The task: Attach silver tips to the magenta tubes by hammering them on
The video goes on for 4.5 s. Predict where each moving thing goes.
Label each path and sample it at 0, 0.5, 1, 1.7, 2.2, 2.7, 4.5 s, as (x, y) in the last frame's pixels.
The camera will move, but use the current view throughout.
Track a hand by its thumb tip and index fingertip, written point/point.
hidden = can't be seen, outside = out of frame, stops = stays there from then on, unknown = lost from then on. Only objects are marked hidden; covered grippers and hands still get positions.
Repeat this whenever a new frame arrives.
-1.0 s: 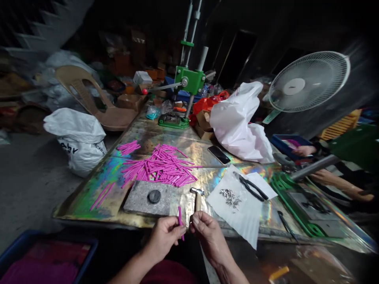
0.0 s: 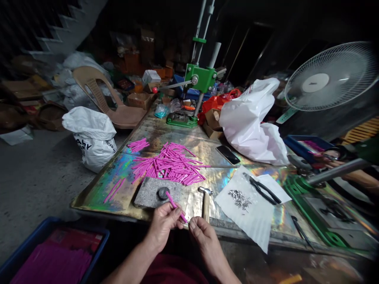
magenta tube: (176, 207) (177, 208) (178, 209) (156, 195) (152, 186) (157, 186) (139, 182)
small silver tip: (188, 222) (189, 224) (189, 225) (167, 205) hidden hidden hidden
left hand: (184, 209)/(182, 212) (185, 210)/(183, 213) (185, 211)/(184, 215) (163, 195)/(162, 197) (157, 188)/(158, 189) (159, 189)/(161, 193) (139, 186)/(142, 191)
right hand: (190, 220)/(195, 232) (191, 221)/(193, 233) (190, 220)/(192, 232) (200, 214)/(203, 225) (204, 213)/(205, 207) (210, 211)/(207, 210) unknown

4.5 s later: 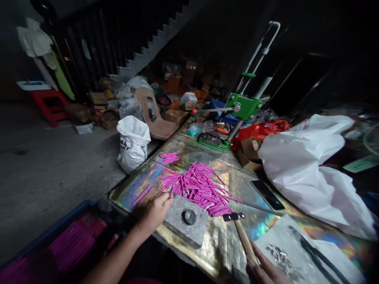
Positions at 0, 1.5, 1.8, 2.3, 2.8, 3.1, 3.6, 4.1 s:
magenta tube: (171, 194) (146, 194) stops
magenta tube: hidden (173, 203) (203, 249) (215, 247) (212, 243) (208, 243) (212, 238) (209, 240)
small silver tip: hidden hidden hidden hidden hidden hidden (237, 265) (223, 267)
left hand: (169, 198)/(171, 205) (168, 206)/(171, 212) (193, 244)/(195, 254) (227, 255)/(219, 250) (224, 250)/(213, 244) (220, 249)/(210, 244) (221, 243)/(215, 243) (218, 243)/(212, 244)

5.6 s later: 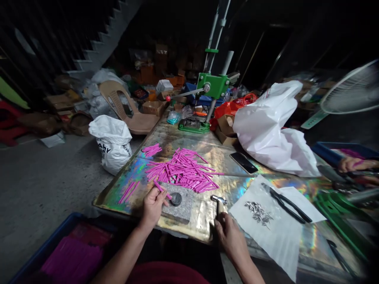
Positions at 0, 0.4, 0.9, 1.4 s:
wooden-handled hammer: (220, 215) (220, 215) (224, 217) (221, 206)
magenta tube: (163, 191) (163, 189) (168, 190) (173, 193)
left hand: (168, 190)/(167, 193) (168, 192)/(169, 193) (170, 193)/(173, 195) (174, 194)/(177, 202)
right hand: (218, 220)/(218, 216) (219, 221)/(220, 213) (223, 222)/(222, 218) (221, 219)/(221, 200)

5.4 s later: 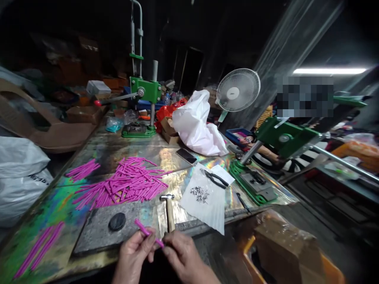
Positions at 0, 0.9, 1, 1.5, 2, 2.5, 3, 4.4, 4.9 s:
wooden-handled hammer: (170, 215) (170, 215) (170, 215) (170, 215) (170, 215) (170, 215) (170, 215) (172, 215) (161, 209)
magenta tube: (150, 234) (143, 234) (143, 233) (134, 234) (134, 235) (135, 236) (128, 234) (96, 221) (113, 221)
small silver tip: hidden (205, 202) (194, 209) (150, 246) (149, 249) (149, 249) (143, 246) hidden hidden
left hand: (155, 234)/(156, 237) (150, 233)/(150, 236) (150, 231)/(150, 235) (141, 231)/(142, 234) (140, 232)/(142, 236) (141, 233)/(142, 237) (132, 232)/(135, 235) (103, 223)/(106, 226) (110, 223)/(118, 228)
right hand: (167, 245)/(163, 248) (204, 203)/(202, 206) (194, 210)/(193, 214) (153, 243)/(156, 244) (150, 246)/(154, 245) (151, 246)/(155, 240) (152, 241)/(155, 232) (173, 222)/(174, 218) (161, 224)/(162, 209)

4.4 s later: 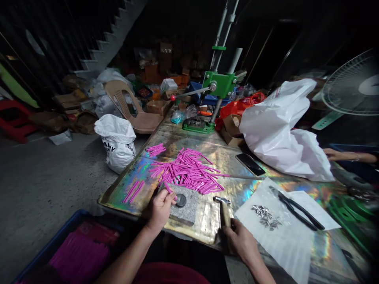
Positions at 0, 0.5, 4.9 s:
wooden-handled hammer: (226, 217) (227, 207) (224, 216)
magenta tube: (169, 189) (180, 195) hidden
left hand: (173, 193)/(175, 196) (178, 195)/(183, 202) (211, 248)/(206, 250)
right hand: (227, 224)/(227, 221) (227, 221)/(225, 207) (266, 220)/(262, 222)

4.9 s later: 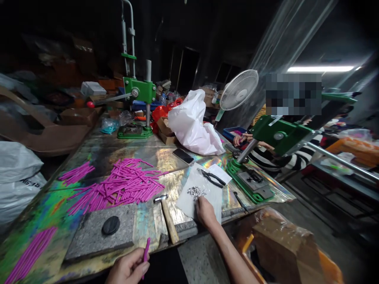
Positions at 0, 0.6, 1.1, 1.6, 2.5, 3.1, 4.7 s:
wooden-handled hammer: (168, 216) (168, 216) (168, 216) (168, 216) (165, 217) (168, 216) (125, 214)
magenta tube: (146, 257) (139, 237) (126, 237) (125, 238) (82, 231) (84, 230) (108, 223)
small silver tip: hidden (162, 230) (141, 250) (139, 253) (98, 238) hidden hidden
left hand: (151, 263)/(149, 268) (144, 236)/(145, 243) (131, 234)/(134, 238) (129, 234)/(132, 239) (90, 228)/(92, 231) (93, 229)/(97, 231) (104, 228)/(113, 231)
right hand: (197, 201)/(195, 203) (162, 231)/(165, 235) (144, 250)/(147, 251) (141, 252)/(146, 254) (164, 224)/(165, 221) (169, 224)/(170, 216) (141, 231)/(133, 208)

